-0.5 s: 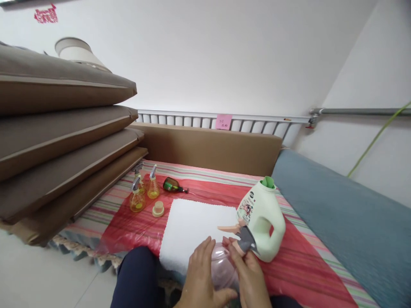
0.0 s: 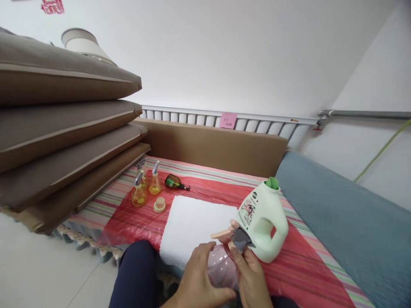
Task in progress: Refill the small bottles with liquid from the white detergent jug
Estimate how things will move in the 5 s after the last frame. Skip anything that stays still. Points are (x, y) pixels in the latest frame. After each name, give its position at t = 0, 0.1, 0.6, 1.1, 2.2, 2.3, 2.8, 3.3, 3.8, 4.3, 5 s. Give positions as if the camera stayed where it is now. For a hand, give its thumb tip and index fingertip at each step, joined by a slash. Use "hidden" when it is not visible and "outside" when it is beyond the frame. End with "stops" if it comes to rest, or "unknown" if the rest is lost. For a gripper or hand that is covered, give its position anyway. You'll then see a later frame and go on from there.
pink translucent bottle: (222, 268) (223, 275) (218, 268) (193, 231) (202, 248) (201, 248) (203, 246) (193, 247) (171, 243) (181, 237) (191, 230)
gray and peach spray head: (239, 238) (239, 240) (234, 235) (209, 209) (220, 222) (220, 223) (223, 221) (239, 197) (201, 200) (205, 200) (205, 201)
left hand: (230, 299)/(217, 244) outside/(222, 250) (223, 291)/(210, 245) (198, 242)/(185, 219) (207, 263)/(196, 232) (205, 261)/(195, 231) (207, 259)/(196, 230) (196, 261)/(187, 233) (175, 252)/(166, 227) unknown
right hand: (233, 245)/(228, 236) (235, 247)/(227, 233) (232, 243)/(224, 238) (213, 255)/(208, 252) (211, 228)/(210, 220) (212, 227)/(214, 219) (214, 228)/(216, 220) (235, 207)/(230, 204) (208, 206)/(204, 202) (209, 203)/(207, 200) (301, 269)/(302, 261)

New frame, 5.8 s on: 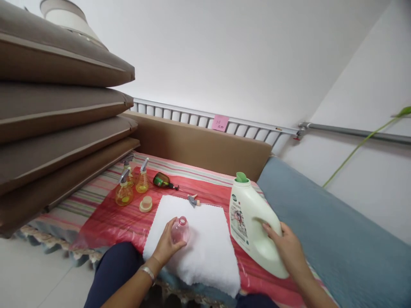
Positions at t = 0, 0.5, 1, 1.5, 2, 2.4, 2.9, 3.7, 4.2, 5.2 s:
white detergent jug: (254, 225) (251, 251) (240, 238) (239, 236) (237, 234) (237, 232) stops
right hand: (263, 223)/(265, 222) (252, 232)/(252, 227) (239, 227)/(239, 219) (236, 225)/(236, 217) (235, 222)/(235, 214) (235, 220)/(235, 212) stops

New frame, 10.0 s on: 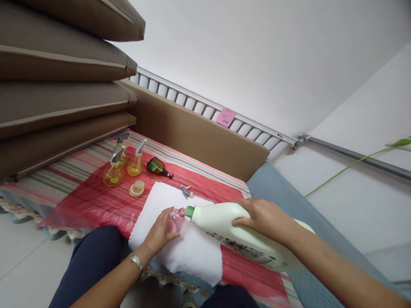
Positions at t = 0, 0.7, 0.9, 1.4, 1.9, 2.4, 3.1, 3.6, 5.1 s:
pink translucent bottle: (176, 220) (176, 220) (176, 220) (175, 221) (173, 221) (171, 222) (168, 201) (166, 201) (177, 204)
white detergent jug: (240, 232) (240, 232) (241, 233) (241, 237) (240, 223) (237, 206) (237, 204) (238, 204) (233, 205)
left hand: (177, 232)/(174, 208) (178, 231)/(175, 208) (178, 231)/(175, 208) (178, 230)/(174, 208) (177, 231)/(172, 206) (173, 229)/(168, 206) (171, 200)/(163, 188) (169, 200)/(162, 190) (175, 214)/(177, 193)
right hand: (235, 220)/(239, 214) (235, 221)/(239, 214) (235, 221)/(239, 213) (236, 224)/(237, 217) (255, 218)/(256, 220) (240, 209)/(242, 217) (238, 214)/(239, 214) (237, 216)/(239, 216) (192, 200)/(190, 192)

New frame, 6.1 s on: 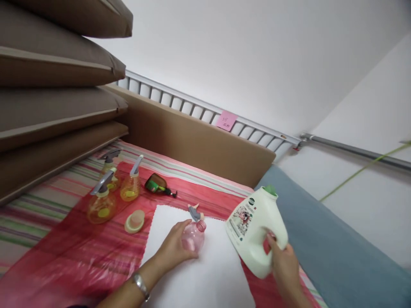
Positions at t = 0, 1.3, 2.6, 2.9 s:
pink translucent bottle: (193, 237) (188, 242) stops
white detergent jug: (256, 231) hidden (268, 263) (266, 261)
left hand: (194, 256)/(192, 221) (188, 263)/(186, 225) stops

